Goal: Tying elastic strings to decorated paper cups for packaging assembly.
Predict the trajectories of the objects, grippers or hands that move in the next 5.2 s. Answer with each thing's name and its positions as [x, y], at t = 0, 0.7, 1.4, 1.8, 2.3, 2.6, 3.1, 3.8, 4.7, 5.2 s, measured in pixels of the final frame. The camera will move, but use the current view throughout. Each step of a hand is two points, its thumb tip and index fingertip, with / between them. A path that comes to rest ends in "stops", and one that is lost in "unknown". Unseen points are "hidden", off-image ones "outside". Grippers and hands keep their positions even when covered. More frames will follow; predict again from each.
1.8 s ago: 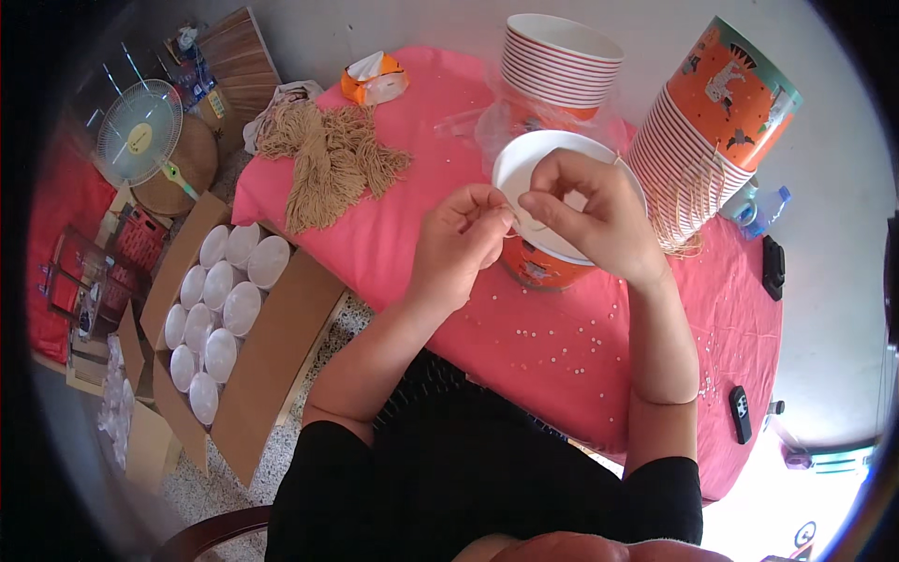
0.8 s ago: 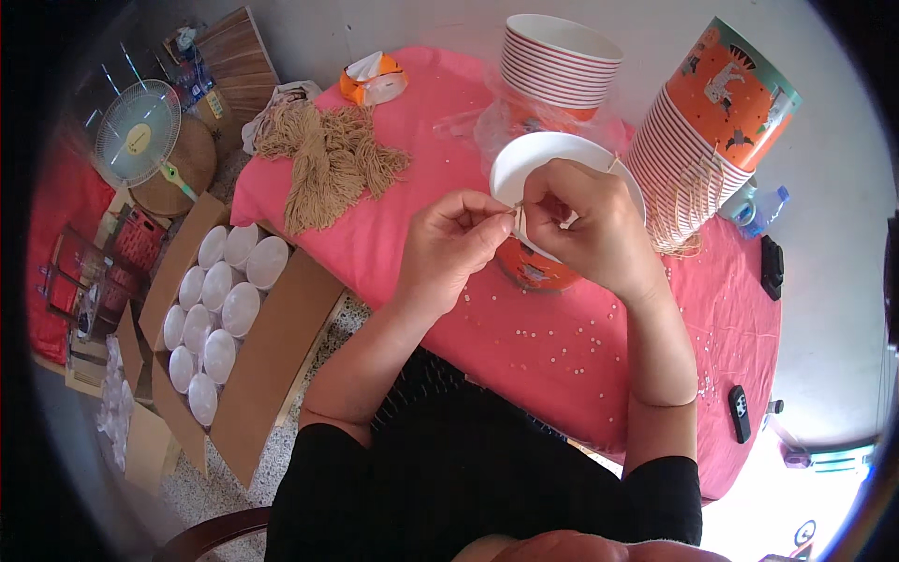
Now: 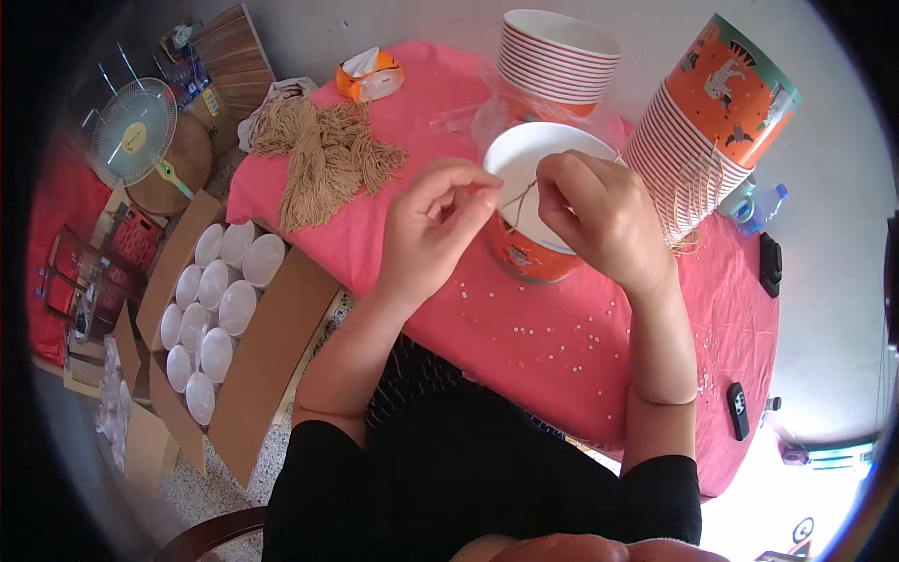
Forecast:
orange Halloween paper cup: [551, 202] [551, 202] [551, 202] [551, 202] [564, 210] [532, 192] [597, 149] [749, 65] [717, 74] [730, 78]
tan string: [524, 195] [528, 187] [566, 174] [574, 172] [575, 183] hidden hidden hidden hidden hidden
left hand: [491, 199]/[496, 180] [512, 197]/[511, 191] [500, 216]/[504, 206] [505, 218]/[505, 210] [499, 232]/[502, 215] [436, 171]/[439, 159] [458, 138]/[467, 131] [513, 199]/[514, 193] stops
right hand: [553, 190]/[553, 184] [558, 207]/[552, 181] [632, 151]/[641, 142] [637, 147]/[646, 143] [642, 162]/[651, 149] [619, 210]/[617, 162] [677, 102]/[667, 70] [802, 67]/[798, 71] [722, 22]/[714, 3] [576, 50]/[576, 49]

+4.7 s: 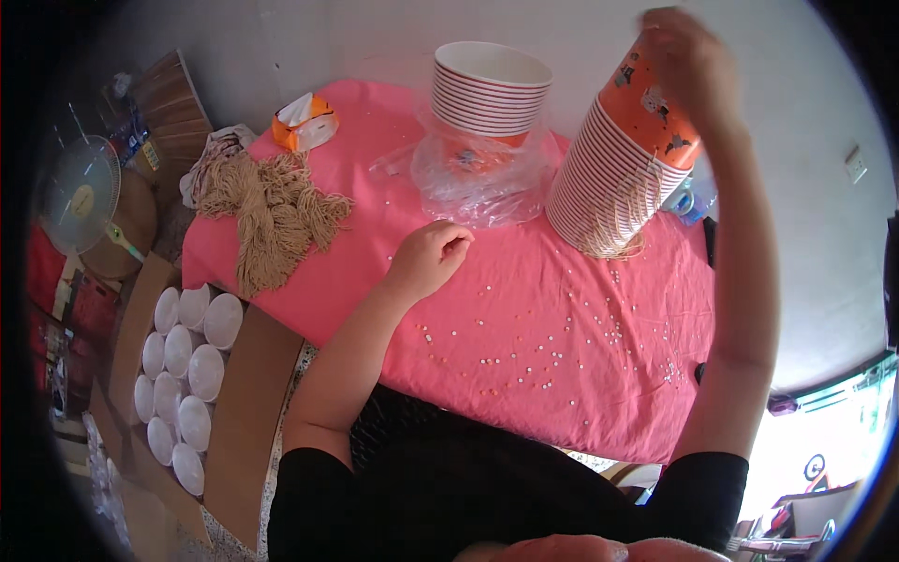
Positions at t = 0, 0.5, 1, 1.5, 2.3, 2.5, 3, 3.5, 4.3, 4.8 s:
orange Halloween paper cup: [492, 69] [488, 65] [502, 50] [458, 182] [485, 208] [478, 193] [485, 193] [477, 191] [518, 227] [519, 225]
left hand: [470, 244]/[469, 239] [468, 238]/[469, 233] [467, 234]/[470, 226] [385, 188]/[410, 166] [489, 275]/[447, 179] [489, 260]/[445, 180] [491, 260]/[445, 181] [489, 255]/[446, 182] [390, 231]/[389, 224] [341, 225]/[345, 217]
right hand: [661, 38]/[653, 20] [515, 80]/[514, 77] [536, 55]/[546, 39] [569, 179]/[568, 147] [520, 218]/[504, 194] [514, 206]/[499, 180] [521, 222]/[507, 211] [502, 228]/[498, 214] [491, 264]/[483, 236] [491, 262]/[485, 239]

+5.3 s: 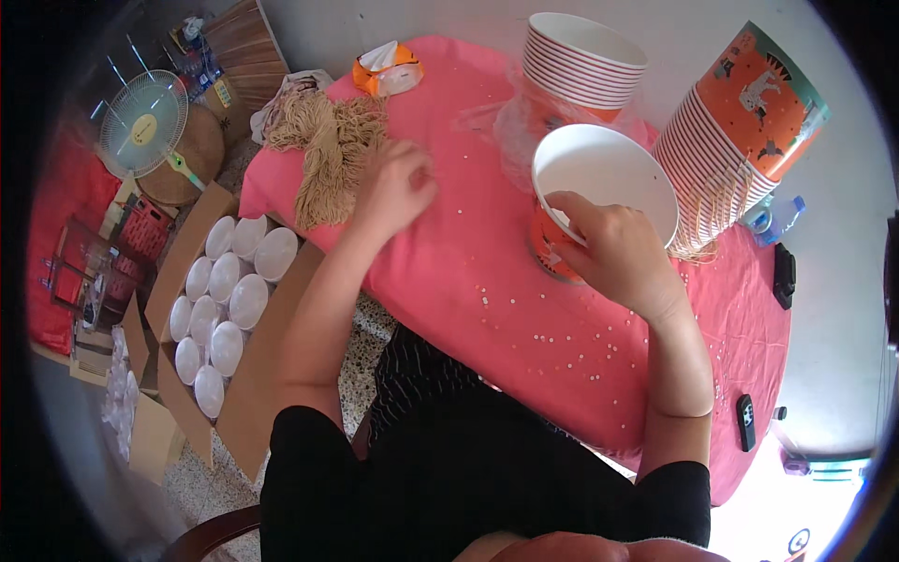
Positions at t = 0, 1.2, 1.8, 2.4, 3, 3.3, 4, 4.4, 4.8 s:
orange Halloween paper cup: [597, 201] [602, 230] [605, 231] [610, 230] [633, 268] [635, 267] [597, 209] stops
tan string: hidden [428, 230] [433, 234] [606, 210] [654, 316] [665, 311] [605, 263] [588, 252] [603, 204]
left hand: [430, 186]/[426, 180] [532, 246]/[528, 240] [541, 248]/[539, 239] [503, 241]/[505, 226] [465, 261]/[479, 265] [555, 320]/[581, 286] [513, 216]/[530, 195] [482, 241]/[514, 236] [511, 224]/[516, 213]
right hand: [561, 234]/[558, 204] [577, 287]/[568, 249] [574, 246]/[566, 229] [748, 178]/[736, 168] [881, 258]/[881, 247] [882, 284]/[883, 275] [636, 275]/[644, 259] [608, 259]/[614, 254] [637, 214]/[635, 207]

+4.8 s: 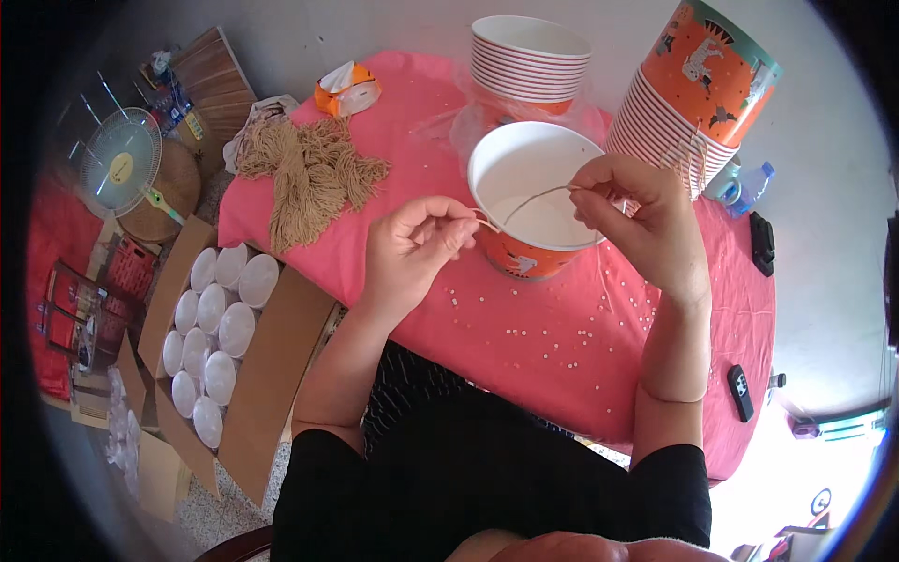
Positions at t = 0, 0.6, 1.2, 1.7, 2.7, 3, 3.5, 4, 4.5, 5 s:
tan string: [548, 192] [538, 217] [526, 218] [550, 221] [537, 274] [530, 285] [525, 283] [532, 277] [538, 275] [514, 205]
left hand: [463, 224]/[468, 214] [520, 224]/[523, 220] [485, 197]/[492, 200] [493, 221]/[499, 213] [501, 242]/[500, 231] [503, 238]/[497, 231] [499, 234]/[496, 225] [481, 224]/[481, 224] [485, 222]/[488, 216] [493, 231]/[497, 226]
right hand: [581, 197]/[579, 191] [559, 215]/[551, 202] [533, 233]/[533, 212] [556, 212]/[558, 198] [523, 236]/[522, 225] [522, 233]/[518, 229] [516, 233]/[526, 235] [512, 235]/[512, 223] [513, 225]/[511, 213] [529, 202]/[537, 191]

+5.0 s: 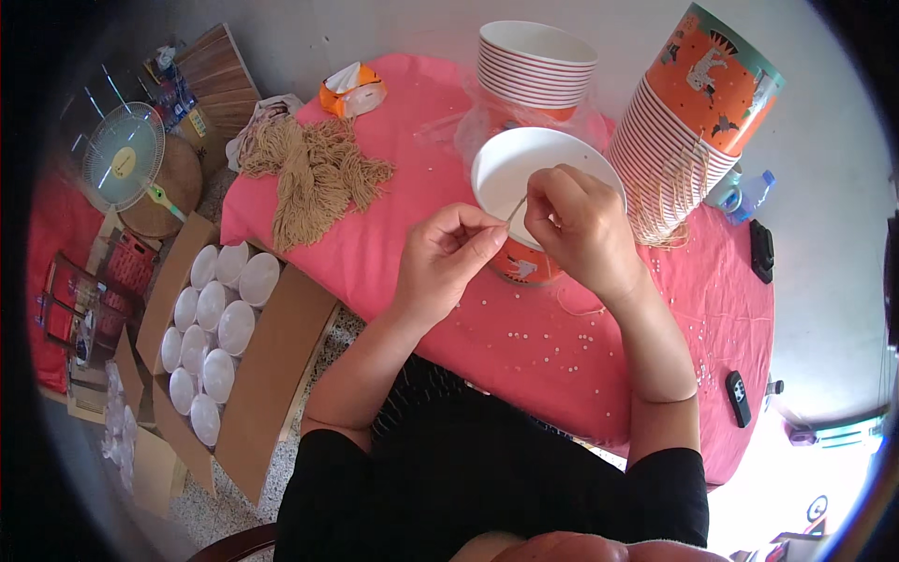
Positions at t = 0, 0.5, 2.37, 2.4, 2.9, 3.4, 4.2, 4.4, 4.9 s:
orange Halloween paper cup: [544, 204] [544, 204] [529, 198] [528, 198] [532, 210] stops
tan string: [518, 209] [524, 207] [596, 196] [597, 192] [587, 192] [597, 201] [513, 172] [519, 198] [507, 211]
left hand: [497, 235]/[501, 230] [511, 218]/[511, 200] [456, 182]/[454, 153] [452, 175]/[449, 145] [540, 241]/[555, 218] [497, 268]/[514, 267] [513, 248]/[506, 218] [511, 256]/[507, 236] [498, 275]/[497, 258]
right hand: [534, 207]/[542, 196] [542, 217]/[541, 202] [653, 236]/[653, 212] [652, 234]/[652, 210] [633, 214]/[628, 194] [680, 154]/[674, 143] [526, 267]/[507, 232] [538, 253]/[531, 246] [552, 251]/[548, 245]

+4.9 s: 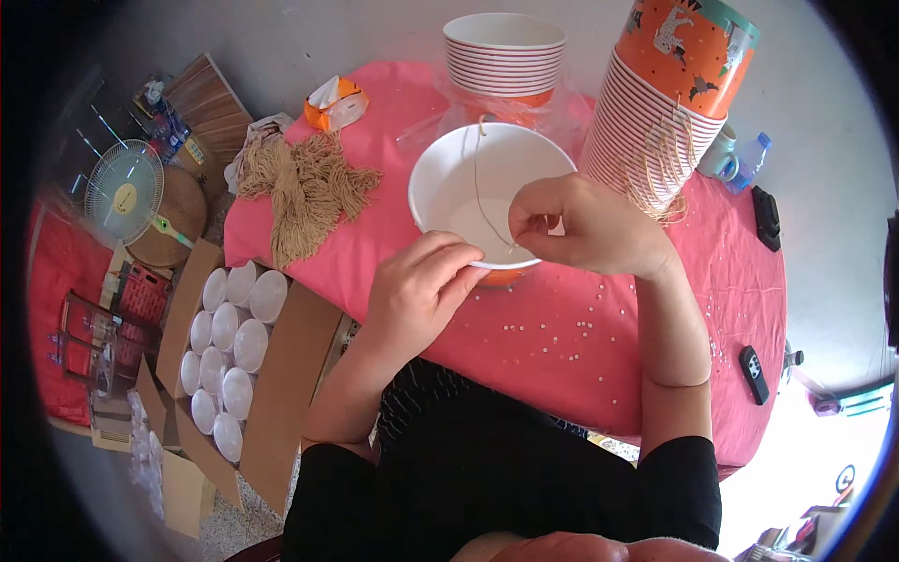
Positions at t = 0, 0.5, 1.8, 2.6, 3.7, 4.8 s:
orange Halloween paper cup: [493, 202] [503, 173] [513, 183] [522, 188] [516, 194] [516, 194]
tan string: [480, 204] [476, 158] [499, 178] [525, 167] [515, 186] [550, 174]
left hand: [480, 269]/[476, 253] [468, 278]/[477, 266] [476, 268]/[481, 250] [505, 251]/[494, 240] [484, 265]/[489, 260] [481, 229]/[492, 241]
right hand: [531, 239]/[526, 234] [535, 258]/[535, 254] [524, 266]/[523, 262] [516, 238]/[515, 243] [524, 226]/[521, 225] [585, 155]/[580, 147]

